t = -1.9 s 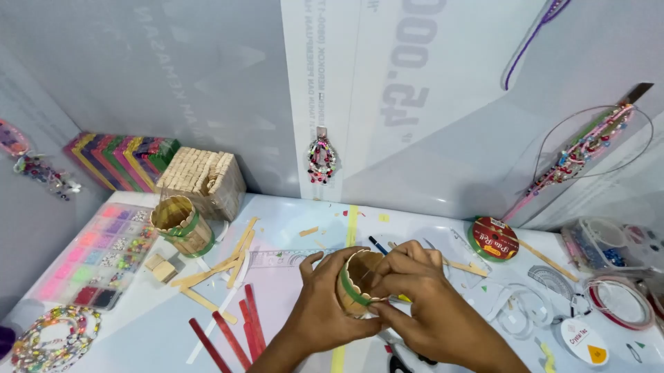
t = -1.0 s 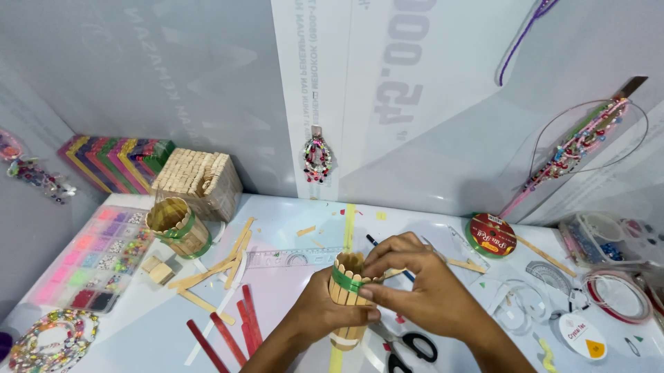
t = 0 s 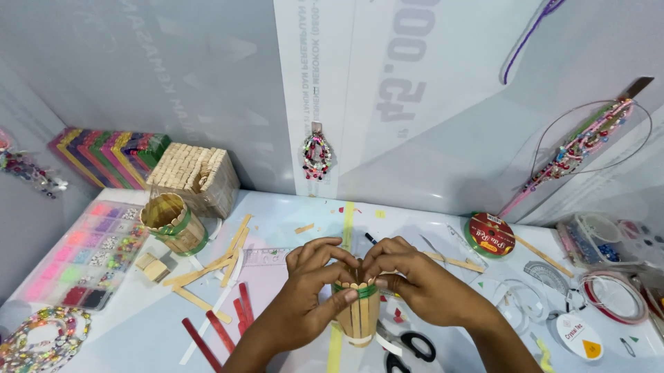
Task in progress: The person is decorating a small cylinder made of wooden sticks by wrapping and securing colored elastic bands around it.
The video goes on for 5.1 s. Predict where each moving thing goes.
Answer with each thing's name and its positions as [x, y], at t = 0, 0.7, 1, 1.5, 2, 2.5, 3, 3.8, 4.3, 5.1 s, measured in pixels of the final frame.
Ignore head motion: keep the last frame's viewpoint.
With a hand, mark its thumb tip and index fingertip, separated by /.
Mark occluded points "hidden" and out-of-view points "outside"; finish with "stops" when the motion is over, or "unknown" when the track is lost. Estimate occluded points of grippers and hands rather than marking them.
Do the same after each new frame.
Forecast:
wooden stick cylinder with green band and blue base: [357, 306] [344, 279] [331, 280] [331, 272] stops
craft knife with yellow slider: hidden [397, 293] [416, 315] [440, 298] [383, 305] [356, 296] [354, 296] [353, 296] [354, 297] [359, 288]
white tape backing strip: [363, 340] [357, 309] [347, 306] [347, 295] stops
left hand: [357, 292]/[355, 295] [334, 263]/[337, 266] [321, 263]/[323, 267] [318, 265]/[320, 270] [322, 267]/[321, 271] stops
right hand: [374, 280]/[362, 286] [401, 304]/[397, 296] [423, 327]/[422, 315] [442, 322]/[437, 296] [382, 315]/[377, 289] [365, 316]/[356, 283] [361, 317]/[355, 281] [363, 321]/[354, 284] [364, 322]/[356, 286] [368, 298]/[357, 283]

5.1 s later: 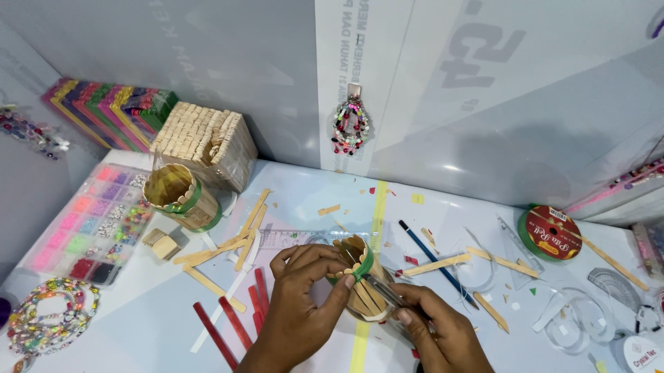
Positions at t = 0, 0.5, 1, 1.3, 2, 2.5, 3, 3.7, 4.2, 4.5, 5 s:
craft knife with yellow slider: [390, 295] [390, 296] [393, 295] [393, 294] [394, 294] [393, 293] [395, 295] [410, 305] [383, 318] stops
left hand: [352, 278]/[351, 279] [353, 279]/[354, 277] [353, 279]/[354, 279] [354, 279]/[356, 278] [353, 279]/[354, 277] [355, 279]/[357, 277] [355, 279]/[357, 278] [360, 283]/[363, 282] [364, 288]/[366, 284] stops
right hand: [402, 310]/[388, 288] [401, 308]/[384, 285] [401, 305]/[386, 281] [400, 305]/[385, 281] [402, 304]/[388, 282] [402, 305]/[388, 280] [401, 303]/[386, 281] [389, 293]/[387, 275] [374, 290]/[376, 276] [376, 280]/[379, 277] [378, 283]/[380, 284]

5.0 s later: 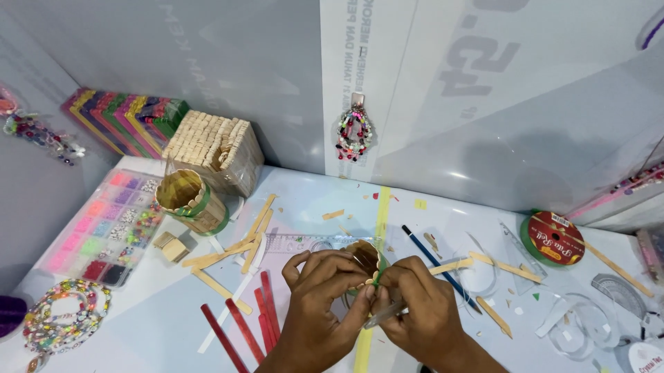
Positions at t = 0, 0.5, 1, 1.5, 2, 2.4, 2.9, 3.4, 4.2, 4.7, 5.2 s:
wooden stick cylinder with green band and blue base: [364, 273] [364, 271] [359, 269] [348, 260] [354, 265] [363, 265] [371, 264] [368, 256] [316, 259] [306, 262] [291, 238]
craft knife with yellow slider: [386, 312] [390, 312] [461, 312] [502, 341] [486, 360] stops
white tape backing strip: hidden hidden [387, 289] [384, 284] [392, 287] [408, 282] [420, 280] [417, 294] [367, 284] [408, 276] outside
left hand: [370, 286]/[372, 286] [369, 284]/[368, 284] [351, 270]/[344, 269] [328, 255]/[326, 255] [321, 254]/[326, 253] [326, 256]/[334, 251] [339, 262]/[343, 257] [340, 262]/[332, 231] [342, 266]/[330, 234] [280, 265]/[312, 214] [307, 239]/[289, 217]
right hand: [383, 284]/[385, 284] [383, 288]/[386, 288] [458, 318]/[441, 312] [492, 344]/[496, 337] [503, 324]/[495, 324] [397, 322]/[396, 292] [403, 308]/[402, 276] [387, 305]/[403, 271] [376, 293]/[374, 291] [391, 278]/[392, 283] outside

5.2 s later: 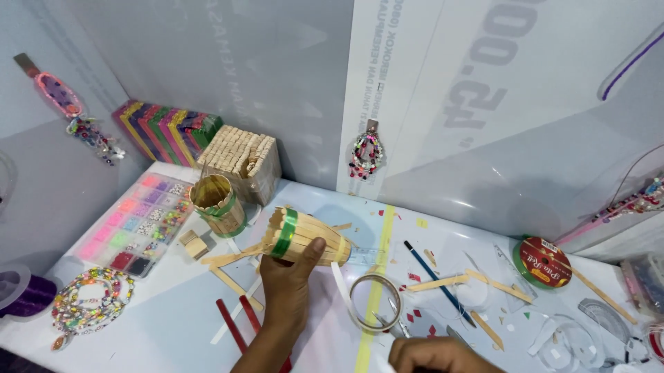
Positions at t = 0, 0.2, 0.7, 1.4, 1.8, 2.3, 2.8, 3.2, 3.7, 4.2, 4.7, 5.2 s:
wooden stick cylinder with green band and blue base: [307, 238] [306, 238] [319, 249] [322, 251] [326, 255] [326, 254] [328, 256] [339, 263] [342, 269] [345, 274] [358, 297] [354, 291]
white tape backing strip: [387, 368] [439, 303] [508, 259] hidden hidden hidden hidden hidden hidden hidden hidden hidden
small red diamond piece: [417, 313] [417, 313] [417, 313] hidden hidden [416, 289] [398, 286] [392, 285] [383, 296] [389, 290] [399, 276] [390, 269]
left hand: [322, 239]/[306, 222] [322, 238]/[307, 225] [316, 238]/[313, 221] [323, 241]/[320, 226] [328, 243]/[324, 227] [326, 243]/[322, 225] [328, 244]/[332, 235] [342, 250]/[348, 241] [343, 256]/[355, 244] [343, 261]/[363, 253] [353, 281]/[384, 269] [347, 272]/[380, 263]
right hand: outside [454, 335]/[445, 337] [510, 263]/[509, 262] [420, 311]/[412, 310] [423, 315]/[420, 317] [417, 290]/[412, 287] [402, 285]/[399, 288] [398, 285]/[392, 288] [384, 294]/[385, 298] [395, 292]/[392, 289] [406, 277]/[395, 274] [401, 278]/[388, 263]

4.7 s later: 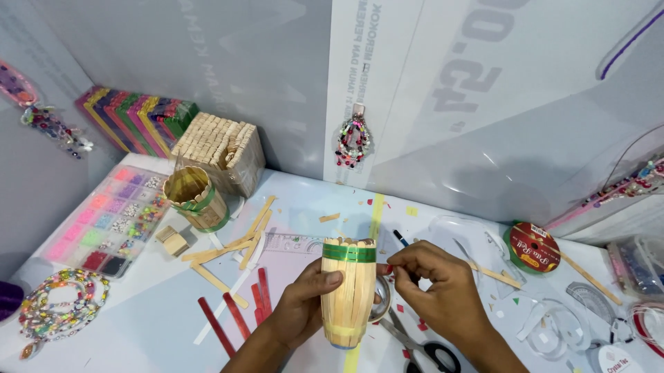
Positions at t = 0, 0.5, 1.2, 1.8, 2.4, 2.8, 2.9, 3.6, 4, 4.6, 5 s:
wooden stick cylinder with green band and blue base: [348, 292] [343, 286] [345, 285] [346, 286] [345, 284] [345, 284] [345, 284] [345, 285] [345, 284] [343, 273] [351, 278]
small red diamond piece: [390, 269] [381, 262] [380, 259] [383, 259] [382, 261] [383, 261] [383, 261] [384, 262] [388, 262] [386, 284] [373, 309]
left hand: [342, 277]/[374, 261] [336, 267]/[370, 255] [340, 270]/[369, 254] [341, 270]/[371, 254] [337, 266]/[369, 249] [338, 267]/[371, 255] [338, 267]/[370, 253] [338, 266]/[372, 252] [337, 267]/[371, 258] [344, 253]/[359, 248] [355, 258]/[364, 251]
right hand: [397, 270]/[387, 267] [392, 270]/[378, 255] [389, 270]/[378, 254] [389, 269]/[381, 252] [384, 271]/[380, 254] [383, 271]/[381, 259] [383, 271]/[381, 260] [384, 270]/[382, 262] [392, 267]/[388, 262] [390, 282]/[387, 287] [375, 305]/[373, 308]

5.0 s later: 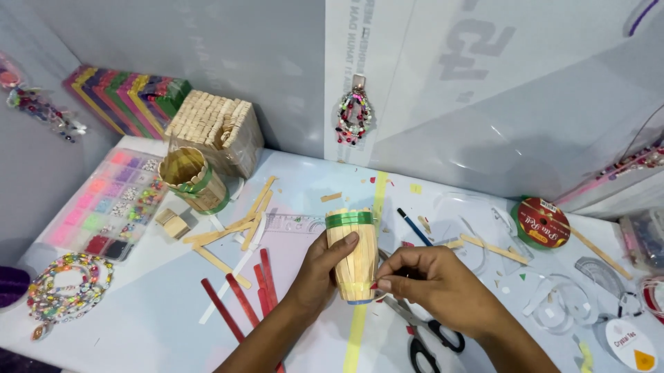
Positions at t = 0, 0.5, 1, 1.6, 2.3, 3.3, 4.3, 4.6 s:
wooden stick cylinder with green band and blue base: [353, 256] [353, 257] [354, 257] [354, 255] [353, 254] [352, 252] [334, 245] [335, 245]
small red diamond piece: [375, 286] [371, 288] [369, 288] [368, 286] [368, 283] [367, 282] [343, 276] [342, 279]
left hand: [356, 236]/[365, 229] [359, 238]/[366, 227] [357, 237]/[366, 227] [357, 236]/[366, 225] [356, 235]/[365, 224] [353, 231]/[362, 222] [323, 226]/[349, 213] [323, 228]/[350, 214]
right hand: [377, 282]/[375, 285] [374, 284]/[369, 286] [373, 283]/[369, 286] [370, 280]/[369, 284] [371, 278]/[370, 280] [371, 286]/[367, 279] [406, 288]/[399, 279] [411, 289]/[406, 292]

